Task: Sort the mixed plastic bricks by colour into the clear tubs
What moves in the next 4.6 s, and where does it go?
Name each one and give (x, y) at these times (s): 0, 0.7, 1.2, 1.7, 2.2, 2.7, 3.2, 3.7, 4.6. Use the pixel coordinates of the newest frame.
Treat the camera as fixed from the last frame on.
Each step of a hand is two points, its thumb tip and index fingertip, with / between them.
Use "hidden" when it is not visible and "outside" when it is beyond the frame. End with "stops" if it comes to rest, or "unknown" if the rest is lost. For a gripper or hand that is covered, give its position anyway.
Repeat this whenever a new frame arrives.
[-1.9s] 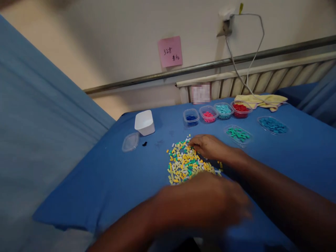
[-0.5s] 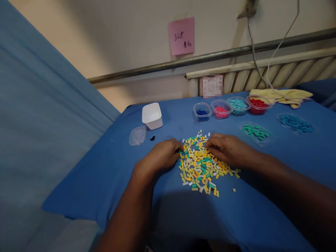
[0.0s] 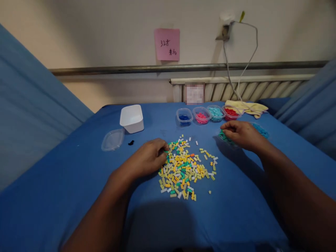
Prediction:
green plastic brick: (166, 153) (187, 150) (225, 136) (227, 132) hidden hidden hidden hidden hidden
green plastic brick: hidden hidden hidden hidden hidden (192, 145) (197, 140) (225, 133) hidden
left hand: (164, 156)/(169, 153) (188, 152)/(187, 151) (171, 139)/(170, 139) (177, 144)/(179, 143) (178, 142)/(178, 141) (193, 147)/(192, 145) (168, 146)/(171, 145) (169, 144)/(171, 142) (180, 144)/(185, 140)
right hand: (222, 133)/(219, 132) (189, 156)/(181, 148) (213, 135)/(209, 133) (221, 133)/(219, 132) (196, 151)/(192, 147) (191, 148)/(190, 145) (196, 141)/(198, 141) (227, 134)/(227, 133) (196, 144)/(192, 144)

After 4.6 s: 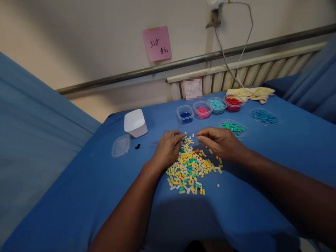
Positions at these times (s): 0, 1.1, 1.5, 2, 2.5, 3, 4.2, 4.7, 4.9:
green plastic brick: hidden (190, 139) (194, 142) (211, 127) (233, 125) hidden hidden hidden hidden
left hand: (183, 141)/(188, 137) (192, 141)/(190, 139) (194, 144)/(195, 141) (180, 149)/(183, 151) (180, 153)/(185, 153) (185, 148)/(188, 148) (186, 141)/(188, 135) (195, 150)/(194, 137) (186, 143)/(184, 133)
right hand: (198, 140)/(195, 140) (195, 148)/(192, 143) (194, 145)/(193, 144) (211, 129)/(210, 127) (231, 126)/(230, 124) (206, 144)/(203, 144) (224, 126)/(219, 125) (206, 148)/(201, 148) (195, 191)/(179, 177)

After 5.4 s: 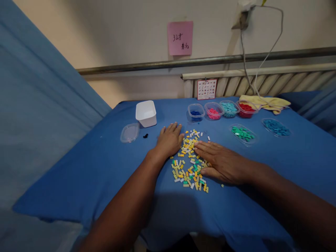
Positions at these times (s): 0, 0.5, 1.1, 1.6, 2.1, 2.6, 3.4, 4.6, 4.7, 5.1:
green plastic brick: hidden (199, 148) (199, 148) (199, 148) (217, 137) (235, 126) hidden hidden hidden hidden
green plastic brick: hidden hidden hidden hidden hidden hidden (170, 144) (176, 139) (177, 138) (204, 146)
left hand: (184, 134)/(181, 126) (174, 132)/(171, 126) (168, 121)/(172, 127) (166, 120)/(172, 123) (167, 120)/(172, 123) (168, 119)/(172, 123) (166, 146)/(167, 147) (172, 142)/(175, 141) (176, 141)/(179, 140) (205, 149)/(204, 147)
right hand: (201, 173)/(194, 151) (210, 163)/(203, 152) (207, 154)/(200, 151) (203, 149)/(200, 149) (199, 147)/(200, 150) (237, 125)/(234, 123) (230, 136)/(227, 135) (215, 149)/(211, 150) (212, 150)/(208, 150) (207, 149)/(202, 146)

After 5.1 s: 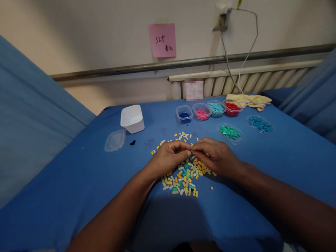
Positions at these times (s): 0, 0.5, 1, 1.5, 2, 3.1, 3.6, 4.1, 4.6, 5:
green plastic brick: (191, 151) (213, 138) (229, 128) hidden hidden hidden hidden hidden hidden hidden
left hand: (193, 154)/(192, 152) (188, 148)/(186, 141) (162, 166)/(166, 166) (160, 172)/(165, 173) (163, 173)/(172, 174) (184, 166)/(188, 168) (179, 157)/(182, 157) (178, 160)/(183, 158) (184, 162)/(183, 160) (192, 161)/(190, 154)
right hand: (194, 154)/(189, 152) (205, 142)/(200, 142) (230, 129)/(230, 127) (187, 161)/(183, 163) (190, 160)/(186, 162) (231, 128)/(229, 127) (190, 180)/(192, 184) (200, 169)/(197, 170) (199, 177)/(195, 181) (192, 163)/(188, 161)

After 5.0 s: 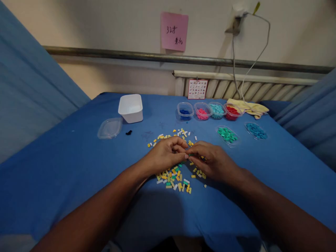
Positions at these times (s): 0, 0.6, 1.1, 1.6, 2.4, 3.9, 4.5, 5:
pile of mixed plastic bricks: (179, 164) (186, 159) (189, 159) stops
green plastic brick: (187, 155) (227, 131) hidden hidden hidden hidden hidden hidden
green plastic brick: hidden hidden hidden hidden (171, 189) (171, 189) (170, 186) (199, 151)
left hand: (190, 157)/(188, 151) (192, 169)/(191, 146) (188, 123)/(188, 123) (186, 122)/(183, 125) (175, 177)/(180, 168) (174, 192)/(174, 176) (173, 187)/(171, 185) (201, 156)/(196, 154)
right hand: (189, 159)/(185, 157) (227, 133)/(225, 130) (202, 136)/(200, 138) (201, 136)/(198, 137) (199, 143)/(196, 143) (193, 170)/(190, 173) (191, 181)/(193, 184) (201, 154)/(195, 151)

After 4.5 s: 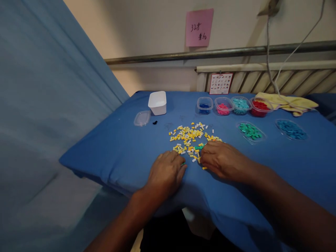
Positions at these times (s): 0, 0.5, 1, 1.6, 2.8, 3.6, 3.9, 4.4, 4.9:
green plastic brick: (183, 165) (210, 138) (233, 131) (252, 125) hidden hidden hidden hidden hidden
green plastic brick: hidden hidden hidden hidden (205, 134) (248, 126) hidden hidden hidden
green plastic brick: hidden hidden hidden (201, 144) (201, 144) hidden hidden (209, 133) (253, 124)
left hand: (186, 167)/(184, 166) (212, 143)/(208, 141) (211, 136)/(211, 128) (197, 144)/(197, 147) (206, 134)/(206, 131) (204, 147)/(203, 149) (201, 142)/(202, 143) (206, 133)/(208, 131) (200, 143)/(199, 144)
right hand: (202, 164)/(203, 168) (212, 142)/(207, 138) (213, 138)/(206, 135) (255, 127)/(253, 128) (207, 138)/(204, 134) (253, 129)/(250, 128) (243, 125)/(240, 122) (213, 134)/(210, 132) (257, 126)/(253, 125)

